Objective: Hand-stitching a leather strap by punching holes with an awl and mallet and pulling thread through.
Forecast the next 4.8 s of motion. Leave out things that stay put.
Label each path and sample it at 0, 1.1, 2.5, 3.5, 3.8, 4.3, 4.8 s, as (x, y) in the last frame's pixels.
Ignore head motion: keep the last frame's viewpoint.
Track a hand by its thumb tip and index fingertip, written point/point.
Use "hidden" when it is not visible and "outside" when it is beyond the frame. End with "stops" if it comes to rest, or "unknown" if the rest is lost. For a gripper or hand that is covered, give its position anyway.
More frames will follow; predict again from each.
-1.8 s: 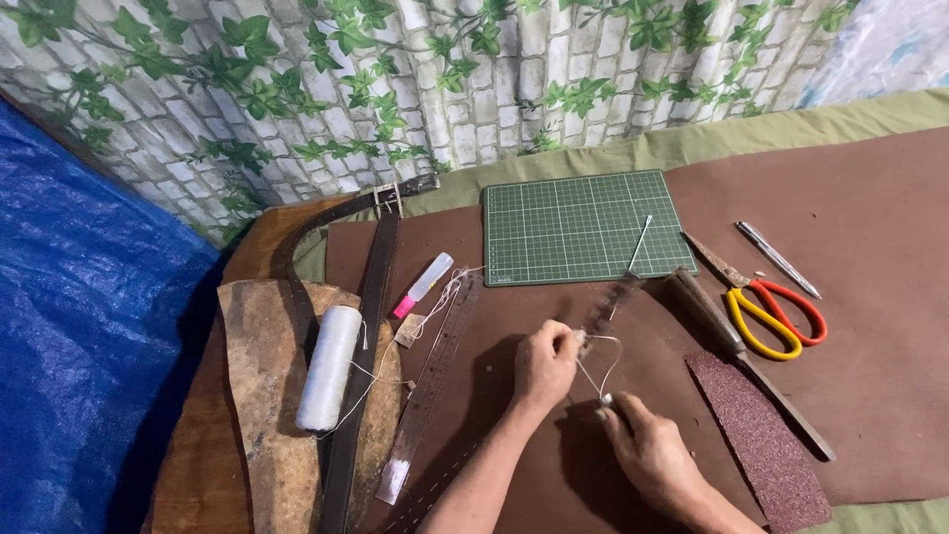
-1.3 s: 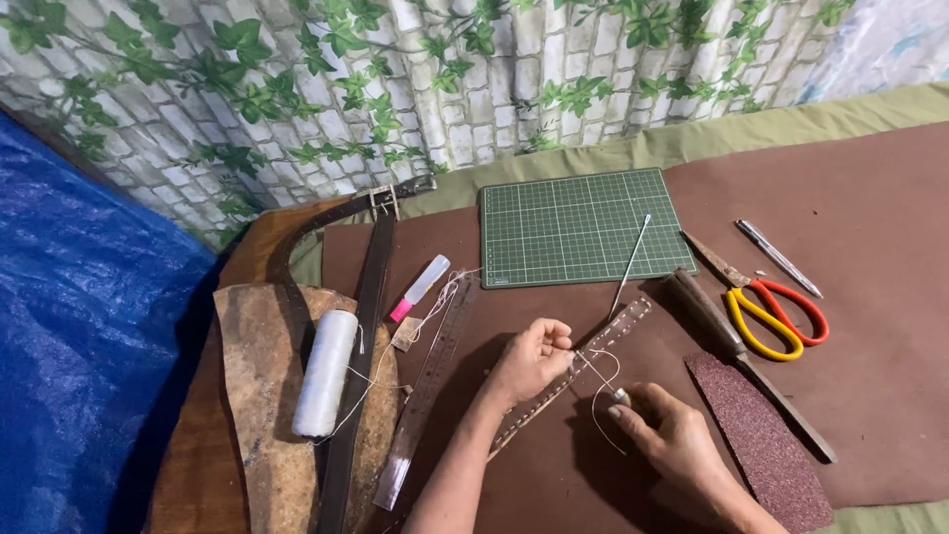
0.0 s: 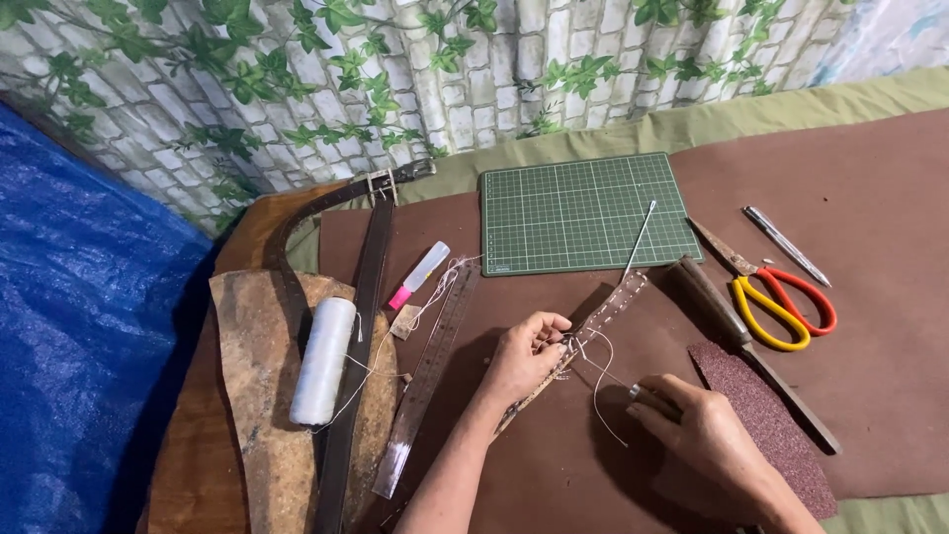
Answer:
brown leather strap with white stitching: (559, 368) (576, 343) (578, 342) (582, 339) (579, 341) (568, 356) (572, 349)
wooden-handled awl: (651, 400) (645, 391) (647, 390) (644, 388) (648, 386) (638, 348) (648, 336)
left hand: (558, 349)/(567, 328) (574, 351)/(580, 338) (568, 340)/(570, 330) (573, 344)/(575, 341) (568, 339)/(575, 323) (557, 329)/(563, 322) (560, 330)/(563, 326)
right hand: (631, 412)/(636, 396) (626, 404)/(631, 381) (629, 404)/(633, 380) (623, 401)/(627, 373) (628, 400)/(636, 372) (624, 363)/(621, 328) (635, 353)/(633, 321)

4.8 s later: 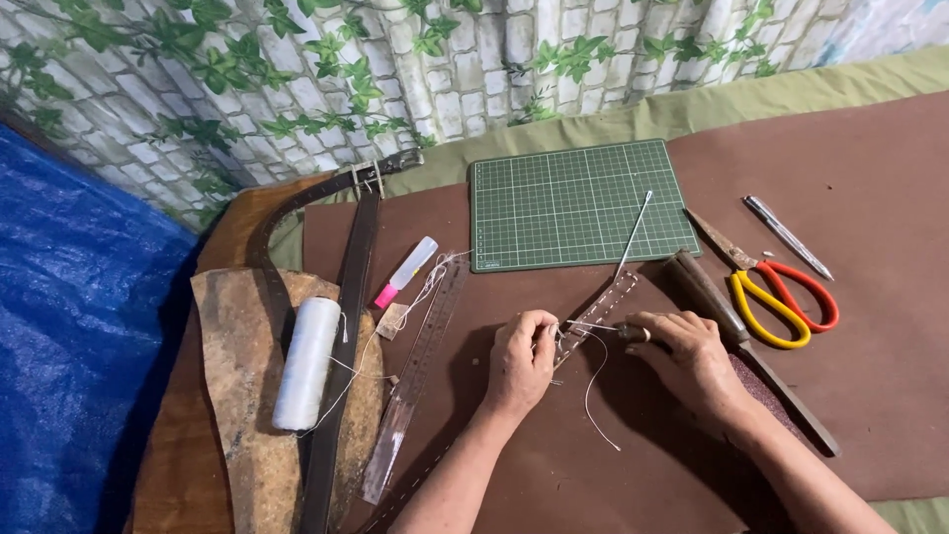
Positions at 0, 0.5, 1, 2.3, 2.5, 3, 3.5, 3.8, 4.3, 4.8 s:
brown leather strap with white stitching: (564, 347) (563, 350) (558, 346) (562, 347) (557, 351) (533, 371) (527, 372) (526, 373) (555, 349) (556, 342)
wooden-handled awl: (641, 335) (655, 332) (682, 357) stops
white stitching thread: (603, 357) (603, 358) (590, 392) (598, 362) (592, 378) (547, 343) (536, 332) (517, 357) (517, 357) (587, 390)
left hand: (551, 327)/(554, 323) (556, 330)/(557, 328) (562, 333)/(564, 327) (554, 333)/(559, 328) (552, 327)/(556, 324) (531, 349)/(537, 352) (521, 331)/(522, 341) (493, 357)/(488, 336) (545, 334)/(547, 330) (552, 320)/(550, 317)
right hand: (628, 350)/(626, 317) (644, 343)/(647, 310) (569, 341)/(564, 328) (587, 320)/(579, 305) (578, 344)/(568, 315) (582, 342)/(572, 315) (583, 340)/(571, 312) (582, 338)/(570, 303) (574, 339)/(569, 312) (560, 337)/(556, 323)

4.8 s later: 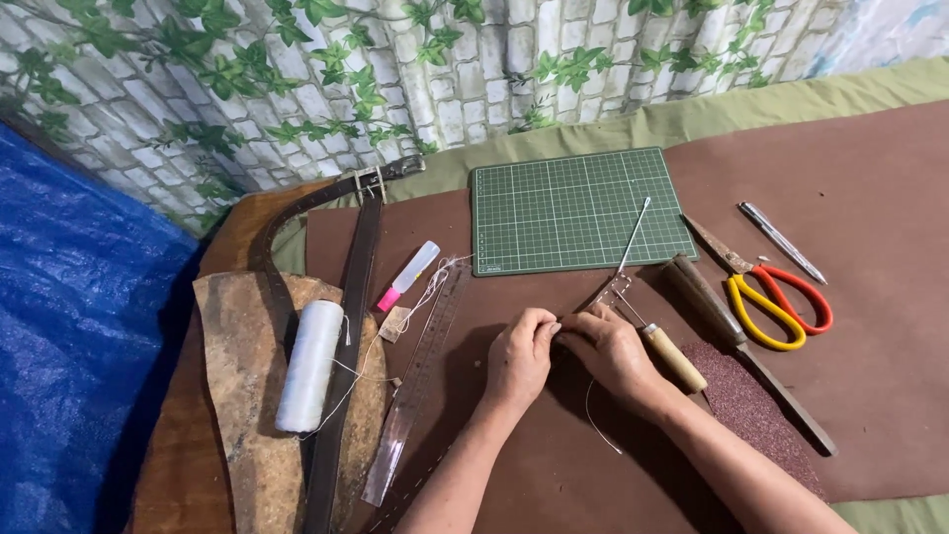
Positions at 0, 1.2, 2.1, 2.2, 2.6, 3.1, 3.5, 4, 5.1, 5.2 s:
white stitching thread: (589, 393) (595, 362) (587, 359) (588, 358) (574, 313) (577, 309) (566, 302) (562, 299) (538, 376) (534, 389)
left hand: (554, 324)/(551, 321) (548, 327)/(548, 326) (554, 320)/(552, 322) (548, 318)/(553, 321) (550, 319)/(555, 321) (545, 325)/(547, 317) (556, 334)/(559, 330) (541, 340)/(542, 337) stops
right hand: (562, 341)/(558, 327) (582, 302)/(582, 304) (584, 307)/(584, 310) (584, 303)/(583, 310) (574, 329)/(577, 318) (599, 301)/(590, 309) (586, 322)/(581, 309) (575, 338)/(567, 313) (533, 399)/(539, 404) (528, 426)/(552, 440)

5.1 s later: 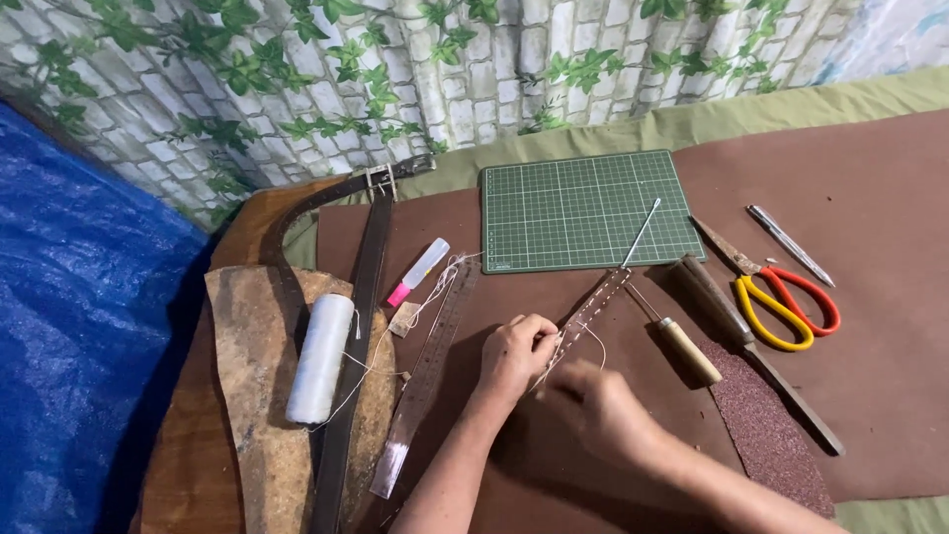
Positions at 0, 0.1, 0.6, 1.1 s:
wooden-handled awl: (684, 346) (684, 346) (684, 346) (670, 329)
white stitching thread: (546, 374) (541, 386) (526, 407) (530, 400)
right hand: (541, 396)/(547, 401) (536, 422)/(559, 436) (501, 515)/(506, 503) (660, 347)/(675, 320)

